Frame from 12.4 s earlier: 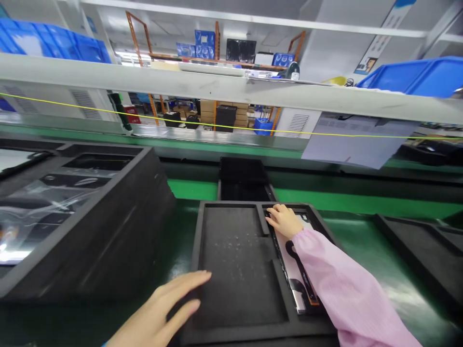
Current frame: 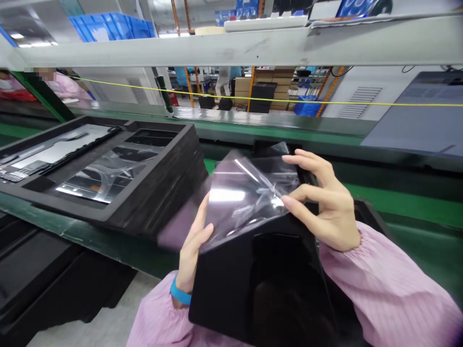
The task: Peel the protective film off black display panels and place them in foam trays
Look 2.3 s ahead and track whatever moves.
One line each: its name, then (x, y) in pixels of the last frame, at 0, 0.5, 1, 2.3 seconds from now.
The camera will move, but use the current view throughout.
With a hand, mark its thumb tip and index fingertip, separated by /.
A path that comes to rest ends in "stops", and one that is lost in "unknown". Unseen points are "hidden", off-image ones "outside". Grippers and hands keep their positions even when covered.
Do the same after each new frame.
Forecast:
black display panel: (257, 260) (267, 254) (270, 253) (269, 237)
clear protective film: (235, 198) (237, 191) (239, 189) (242, 183)
left hand: (211, 217)/(209, 193) (220, 211)/(218, 187) (229, 208)/(228, 183) (227, 211)/(220, 182)
right hand: (283, 195)/(289, 208) (283, 184)/(288, 197) (283, 182)/(289, 195) (275, 180)/(283, 187)

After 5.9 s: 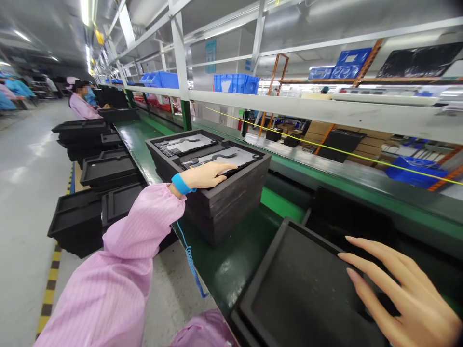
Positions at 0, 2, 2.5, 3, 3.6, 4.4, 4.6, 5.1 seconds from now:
black display panel: (224, 159) hidden (186, 145) (203, 142) stops
stack of black foam trays: (211, 183) hidden (181, 163) (206, 166) stops

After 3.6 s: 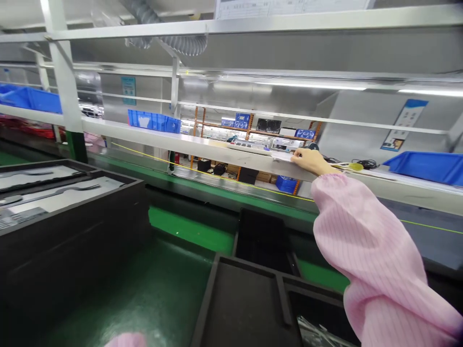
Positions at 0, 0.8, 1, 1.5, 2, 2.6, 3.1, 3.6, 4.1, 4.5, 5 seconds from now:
blue pen: hidden (316, 140) (319, 143) (326, 152) (363, 142) (309, 154) (290, 181) (269, 210) (247, 243) (279, 282) (270, 292)
white paper sheet: (284, 157) (284, 157) (284, 157) (284, 157) (310, 139) (286, 150) (303, 160) hidden hidden hidden hidden
yellow note paper: hidden hidden hidden hidden hidden hidden (338, 166) (301, 225) (245, 317) (250, 313) (251, 321)
left hand: outside/(235, 341) (242, 304)/(250, 284) stops
right hand: (289, 158)/(294, 158) (306, 145)/(310, 141) unknown

